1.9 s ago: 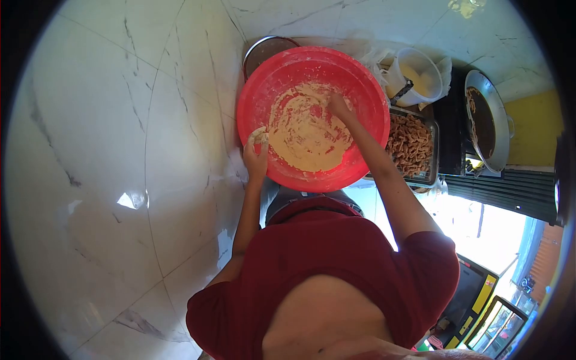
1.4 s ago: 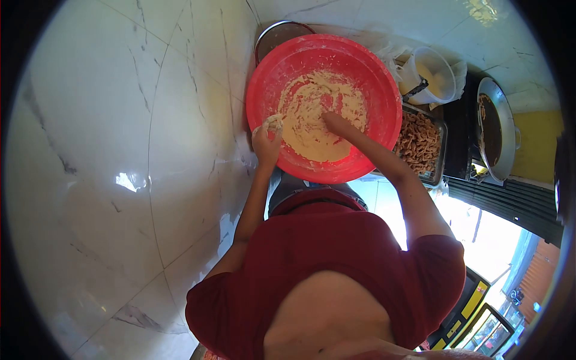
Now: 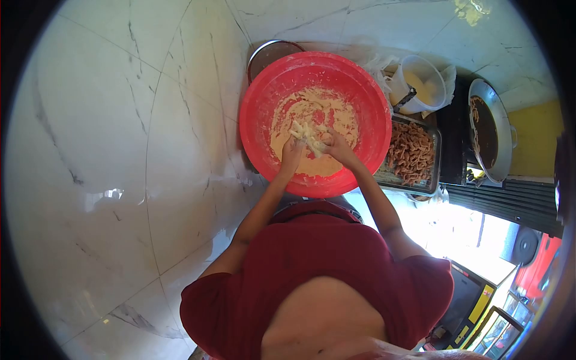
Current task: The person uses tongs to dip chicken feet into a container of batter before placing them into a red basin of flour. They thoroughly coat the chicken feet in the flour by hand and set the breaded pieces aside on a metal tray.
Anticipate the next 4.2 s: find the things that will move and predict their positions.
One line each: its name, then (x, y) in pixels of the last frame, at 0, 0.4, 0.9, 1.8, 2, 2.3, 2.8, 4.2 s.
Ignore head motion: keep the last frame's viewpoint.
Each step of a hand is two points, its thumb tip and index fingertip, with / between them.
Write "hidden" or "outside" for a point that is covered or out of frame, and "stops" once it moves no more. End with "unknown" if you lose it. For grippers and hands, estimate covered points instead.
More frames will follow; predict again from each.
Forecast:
chicken foot with spread toes: (308, 138) (316, 141) (315, 139) (304, 132) (304, 132) (301, 126) (300, 128) hidden
left hand: (302, 138)/(305, 132) (314, 144)/(318, 139) (311, 144)/(315, 144) (304, 133)/(304, 126) (308, 135)/(306, 125) (300, 125)/(299, 115) (289, 122)/(291, 116) (262, 141)/(263, 135)
right hand: (320, 147)/(317, 130) (317, 135)/(312, 129) (316, 132)/(310, 127) (311, 147)/(307, 147) (310, 146)/(308, 149) (311, 148)/(306, 142) (309, 147)/(304, 141) (305, 150)/(303, 148)

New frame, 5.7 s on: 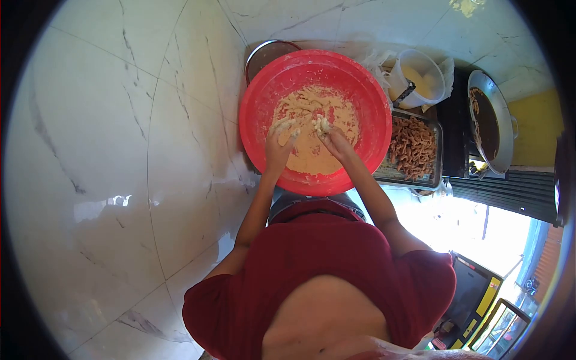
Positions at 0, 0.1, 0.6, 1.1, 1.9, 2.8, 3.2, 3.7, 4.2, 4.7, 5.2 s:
black-handled metal tongs: (405, 93) (405, 93) (405, 93) (405, 93) (405, 93) (408, 91) (431, 88) (337, 100) (297, 139) (312, 109) (313, 107)
left hand: (296, 134)/(292, 123) (290, 135)/(287, 126) (277, 139)/(275, 131) (279, 140)/(277, 132) (279, 139)/(278, 132) (363, 126)/(364, 124) (369, 119)/(371, 116) (332, 94)/(355, 100) (303, 134)/(301, 130) (280, 149)/(275, 140) (282, 150)/(277, 145)
right hand: (323, 126)/(316, 119) (323, 125)/(318, 117) (327, 124)/(321, 118) (323, 122)/(315, 114) (351, 95)/(350, 90) (409, 94)/(413, 79) (439, 94)/(442, 78) (365, 142)/(352, 132) (309, 152)/(307, 146) (323, 124)/(328, 111) (324, 120)/(325, 106)

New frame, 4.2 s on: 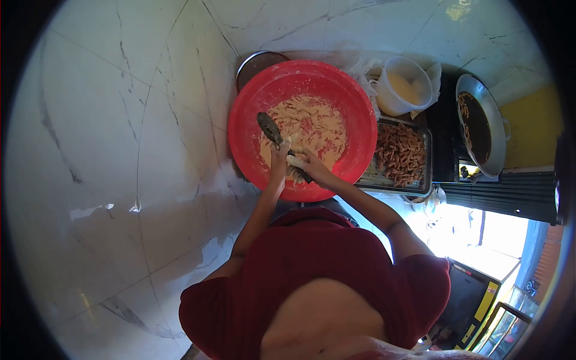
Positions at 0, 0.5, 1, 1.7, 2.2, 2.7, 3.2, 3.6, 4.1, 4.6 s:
black-handled metal tongs: (283, 147) (298, 118) (300, 116) (319, 120) (307, 126) (366, 77) (412, 85) (405, 88) (422, 87) (407, 97)
long slim chicken foot: hidden hidden (277, 109) (294, 103) (281, 115) (341, 44) (404, 73) (396, 77) (418, 55) (403, 70)
left hand: (287, 141)/(286, 138) (265, 155)/(261, 147) (267, 157)/(263, 152) (266, 154)/(261, 149) (264, 155)/(260, 149) (265, 149)/(264, 146) (355, 122)/(347, 106) (378, 128)/(367, 110) (375, 133)/(365, 117) (373, 139)/(363, 123)
right hand: (292, 158)/(291, 152) (308, 132)/(314, 119) (310, 128)/(311, 115) (327, 136)/(330, 122) (320, 138)/(320, 128) (372, 95)/(378, 83) (421, 98)/(426, 95) (412, 96)/(417, 92) (424, 104)/(430, 99) (410, 111)/(418, 108)

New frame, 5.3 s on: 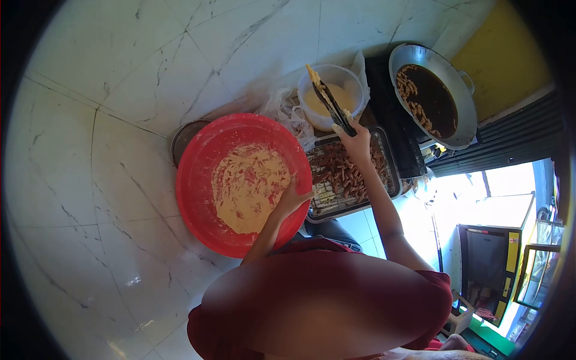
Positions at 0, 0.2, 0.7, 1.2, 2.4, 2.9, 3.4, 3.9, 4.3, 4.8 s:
black-handled metal tongs: (334, 107) (333, 111) (304, 124) (244, 221) (240, 186) (271, 161) (336, 100) (339, 102) (337, 104) (334, 110)
chicken foot with spread toes: hidden hidden hidden hidden (226, 162) (251, 122) (320, 90) (316, 91) (316, 74) (317, 80)
long slim chicken foot: (313, 75) (315, 79) (277, 100) (238, 224) stops
left hand: (314, 192)/(295, 173) (313, 193)/(295, 173) (219, 209)/(215, 202) (199, 233)/(196, 227) (214, 228)/(209, 224) (203, 218)/(201, 213) (268, 183)/(266, 176) (318, 175)/(288, 157) (317, 177)/(288, 161) (315, 177)/(293, 162)
right hand: (337, 128)/(344, 119) (336, 131)/(343, 122) (318, 136)/(312, 129) (256, 230)/(256, 218) (250, 197)/(254, 186) (278, 182)/(285, 166) (344, 108)/(350, 99) (346, 115)/(353, 107) (342, 123)/(350, 114) (337, 129)/(344, 122)

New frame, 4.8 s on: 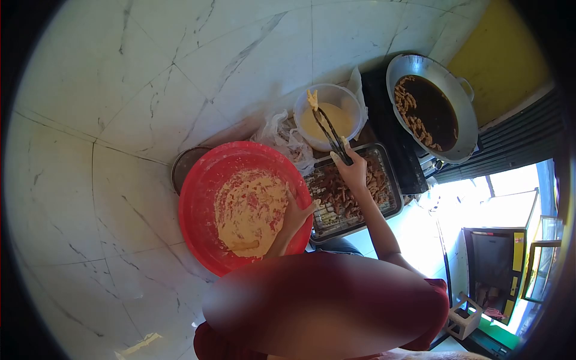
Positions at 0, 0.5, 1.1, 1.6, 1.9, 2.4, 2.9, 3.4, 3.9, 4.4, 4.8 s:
black-handled metal tongs: (331, 135) (331, 137) (307, 152) (254, 237) (267, 215) (266, 204) (283, 204) (325, 121) (326, 119) (328, 132) (330, 138)
chicken foot with spread toes: (313, 100) (312, 102) (287, 113) (242, 233) stops
small chicken foot: hidden hidden hidden hidden (253, 212) (248, 202) (253, 198) (305, 114) (303, 109) (298, 111) (307, 117)
left hand: (315, 203)/(292, 187) (317, 202)/(288, 187) (236, 225)/(238, 214) (205, 261)/(208, 253) (216, 258)/(215, 253) (215, 257)/(215, 253) (233, 224)/(237, 220) (312, 186)/(284, 164) (314, 185)/(282, 166) unknown
right hand: (334, 155)/(342, 146) (334, 157)/(343, 145) (319, 174)/(319, 162) (266, 246)/(267, 233) (277, 226)/(279, 210) (275, 214)/(278, 205) (297, 218)/(295, 202) (337, 134)/(340, 126) (338, 132)/(340, 122) (339, 149)/(343, 135) (336, 154)/(342, 143)

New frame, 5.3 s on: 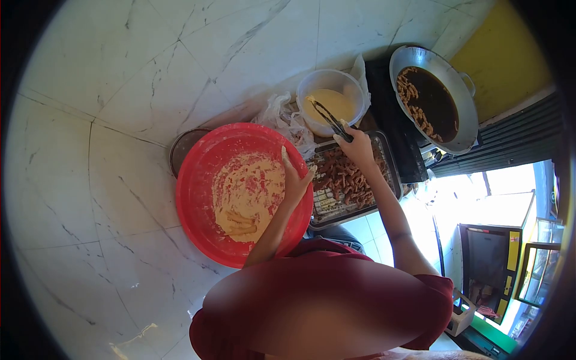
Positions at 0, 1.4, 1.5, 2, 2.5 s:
black-handled metal tongs: (333, 121) (294, 150) (316, 128) (326, 113) (317, 131)
small chicken foot: (311, 100) (234, 229) stops
left hand: (315, 168)/(284, 149) (230, 226)/(230, 218) (253, 215)/(249, 206) (318, 198)/(293, 179) (289, 201)/(278, 192)
right hand: (337, 137)/(345, 127) (309, 168)/(313, 143) (327, 151)/(335, 123) (337, 136)/(333, 115) (305, 170)/(303, 161)

